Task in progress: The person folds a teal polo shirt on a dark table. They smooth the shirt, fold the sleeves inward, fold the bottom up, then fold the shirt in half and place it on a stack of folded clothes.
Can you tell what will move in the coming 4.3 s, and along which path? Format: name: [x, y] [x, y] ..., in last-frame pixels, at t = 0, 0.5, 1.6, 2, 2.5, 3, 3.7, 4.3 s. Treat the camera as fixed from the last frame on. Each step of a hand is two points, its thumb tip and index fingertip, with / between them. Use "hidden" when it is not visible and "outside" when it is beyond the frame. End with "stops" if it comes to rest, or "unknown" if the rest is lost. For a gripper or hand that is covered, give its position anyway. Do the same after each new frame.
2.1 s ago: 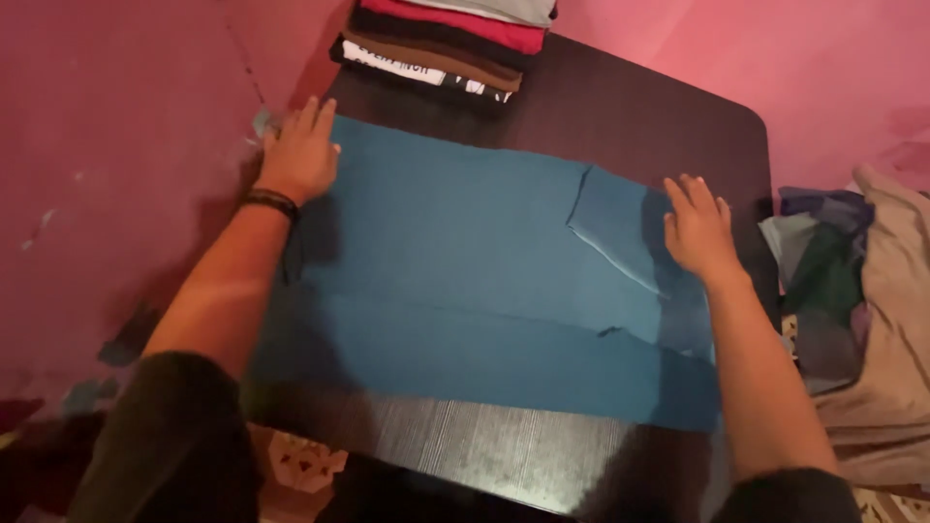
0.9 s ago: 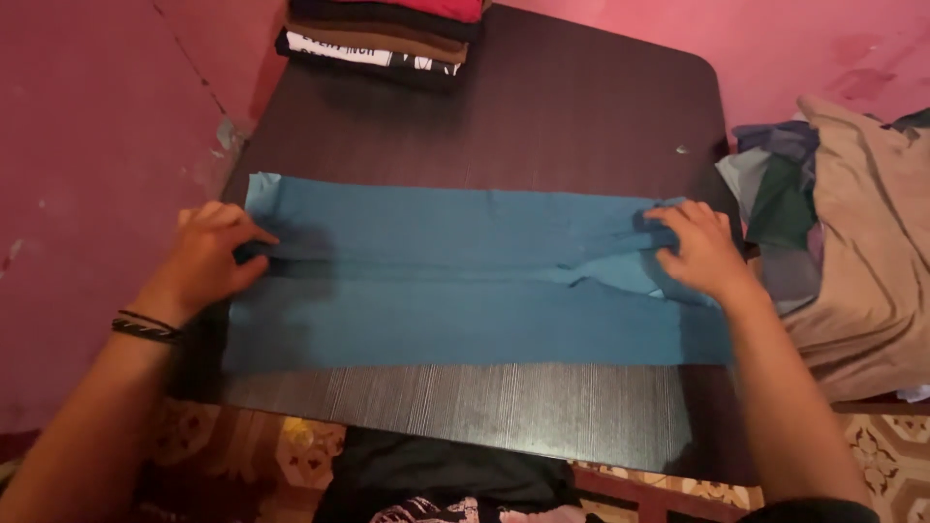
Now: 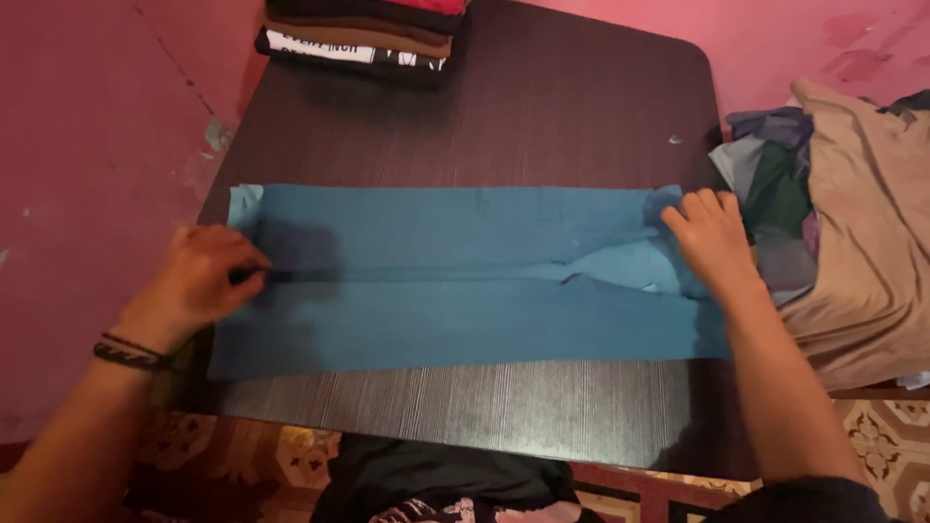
left hand: [261, 273]/[267, 271] [294, 222]/[304, 197] [267, 213]/[253, 175] [265, 192]/[256, 180] [244, 193]/[254, 196] [253, 190]/[255, 187] [276, 186]/[287, 173] [475, 304]/[476, 247]
right hand: [685, 224]/[675, 221] [662, 186]/[652, 175] [655, 204]/[644, 184] [577, 223]/[572, 197] [574, 224]/[564, 201] [573, 224]/[564, 200] [574, 231]/[565, 203] [529, 270]/[543, 219]

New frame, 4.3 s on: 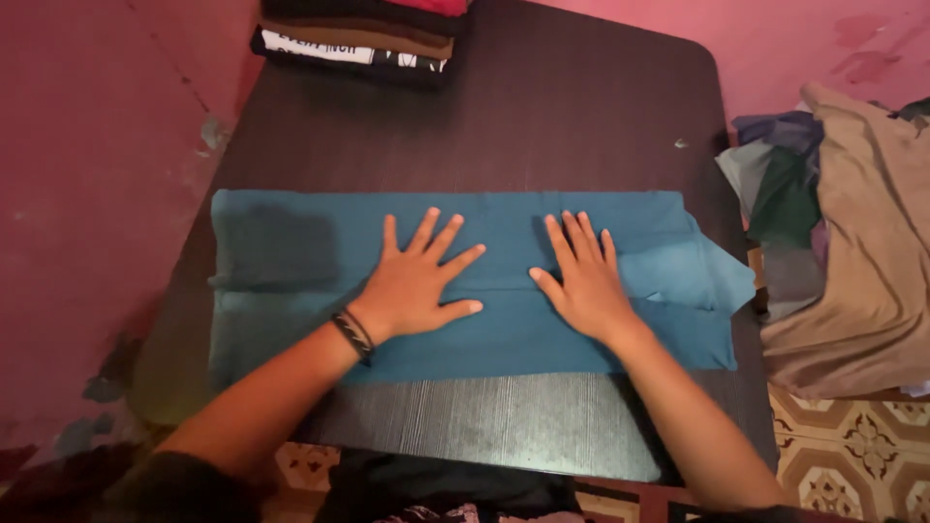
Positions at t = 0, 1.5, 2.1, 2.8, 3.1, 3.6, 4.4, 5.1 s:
teal polo shirt: [480, 285] [478, 207] [515, 214] [534, 209] [537, 231] [528, 249] [558, 182] [554, 153]
left hand: [478, 309]/[479, 250] [453, 302]/[470, 265] [518, 331]/[525, 279] [422, 303]/[443, 320] [408, 322]/[443, 331] [413, 347]/[431, 347] [482, 141]/[494, 136] [490, 160]/[477, 116]
right hand: [533, 274]/[548, 220] [551, 151]/[548, 115] [532, 158]/[535, 126] [572, 344]/[555, 335] [559, 392]/[558, 363] [567, 395]/[562, 384] [650, 168]/[658, 144] [617, 191]/[638, 156]

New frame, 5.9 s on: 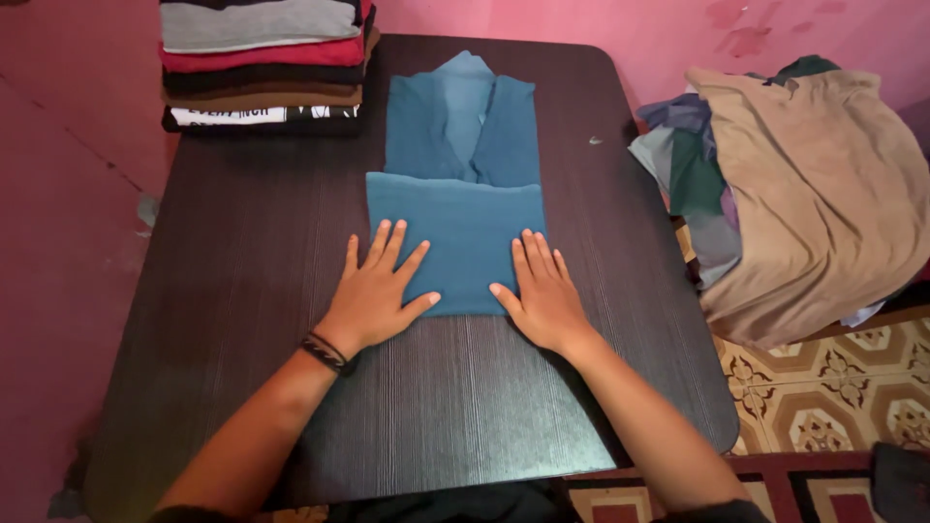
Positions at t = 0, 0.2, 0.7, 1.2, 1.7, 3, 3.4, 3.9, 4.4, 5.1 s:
teal polo shirt: [459, 196] [459, 200] [464, 237] [467, 229] [466, 226] [466, 224] [463, 224] [459, 227] [454, 292] [462, 254]
left hand: [437, 296]/[427, 245] [427, 324]/[413, 263] [433, 328]/[422, 289] [440, 287]/[430, 239] [389, 219]/[374, 213] [390, 216]/[373, 217] [441, 332]/[439, 277] [397, 371]/[396, 358] [382, 378]/[381, 380] [384, 223]/[380, 184]
right hand: [492, 287]/[515, 244] [500, 305]/[521, 259] [499, 321]/[520, 275] [483, 281]/[506, 239] [535, 235]/[553, 229] [539, 249]/[552, 225] [502, 345]/[505, 291] [529, 360]/[523, 349] [586, 384]/[575, 368] [532, 208]/[541, 172]

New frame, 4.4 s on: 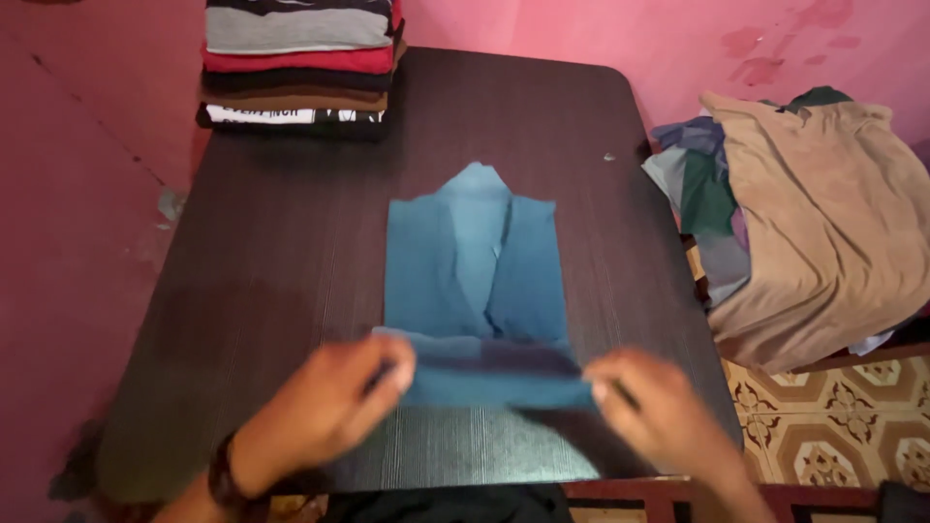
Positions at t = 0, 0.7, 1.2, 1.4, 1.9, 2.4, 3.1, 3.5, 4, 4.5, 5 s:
teal polo shirt: [475, 298] [477, 264] [475, 266] [474, 267] [466, 272] [466, 275] [471, 275] [472, 279] [469, 273] [473, 265] [474, 264]
left hand: [406, 377]/[404, 380] [404, 230]/[402, 193] [397, 242]/[397, 219] [403, 248]/[387, 224] [406, 311]/[380, 282] [405, 326]/[368, 291] [445, 322]/[435, 278] [442, 328]/[413, 281] [312, 230]/[318, 230] [297, 237]/[309, 240] [295, 239]/[307, 242]
right hand: [599, 393]/[588, 377] [546, 223]/[556, 188] [539, 220]/[548, 191] [534, 224]/[554, 193] [545, 302]/[559, 289] [552, 304]/[566, 275] [493, 317]/[510, 271] [496, 319]/[522, 273] [395, 374]/[373, 324] [389, 319]/[392, 318] [409, 285]/[413, 294]

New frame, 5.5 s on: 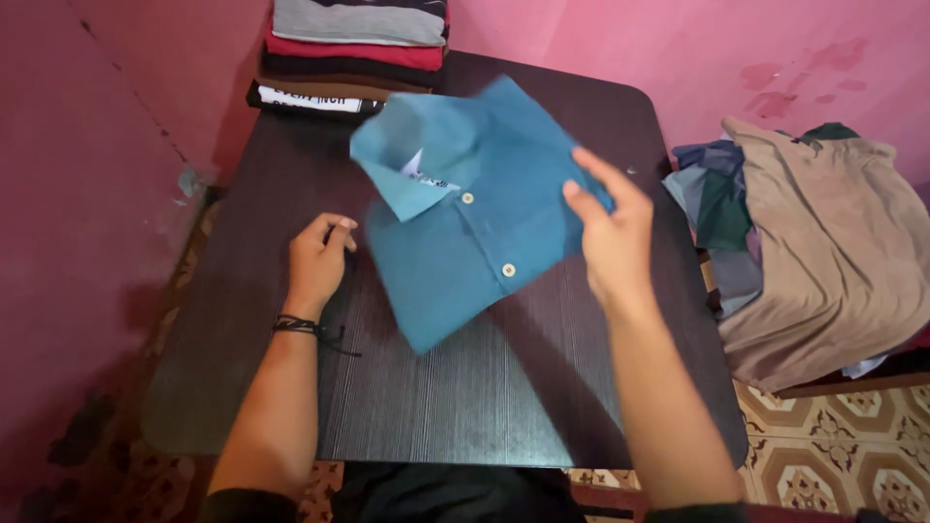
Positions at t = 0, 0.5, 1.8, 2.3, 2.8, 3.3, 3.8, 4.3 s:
teal polo shirt: [472, 211] [471, 258] [465, 247] [463, 248] [466, 248] [466, 248] stops
left hand: [342, 223]/[353, 227] [397, 249]/[386, 229] [381, 182]/[378, 178] [388, 195]/[370, 178] [387, 188]/[373, 177] [376, 186]/[380, 192] [426, 216]/[405, 178] [414, 250]/[357, 237]
right hand: [564, 188]/[573, 151] [550, 273]/[563, 261] [525, 198]/[533, 195] [524, 177]/[532, 174] [528, 173]/[535, 179] [532, 177]/[535, 190] [515, 239]/[531, 213] [524, 269]/[564, 261]

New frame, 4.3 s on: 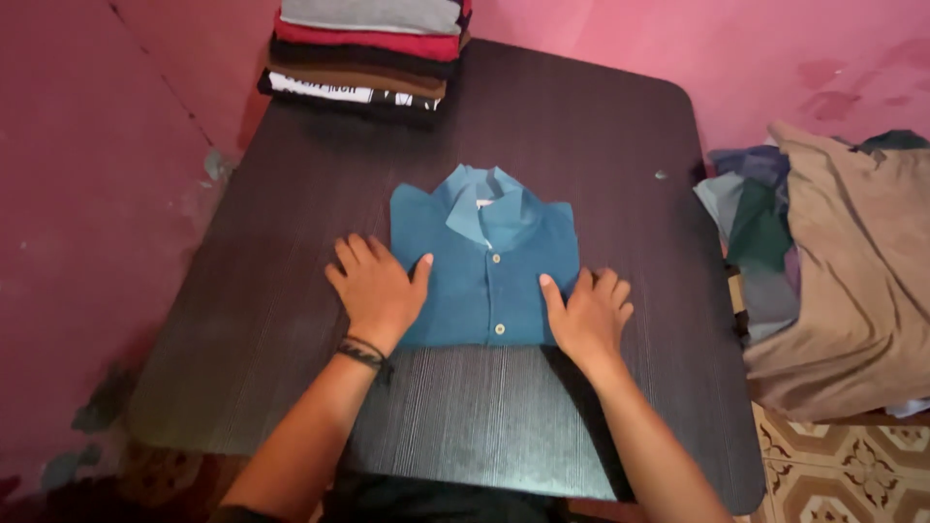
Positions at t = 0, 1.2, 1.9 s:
teal polo shirt: [485, 264] outside outside
left hand: [428, 258]/[371, 242] outside outside
right hand: [543, 282]/[585, 274] outside outside

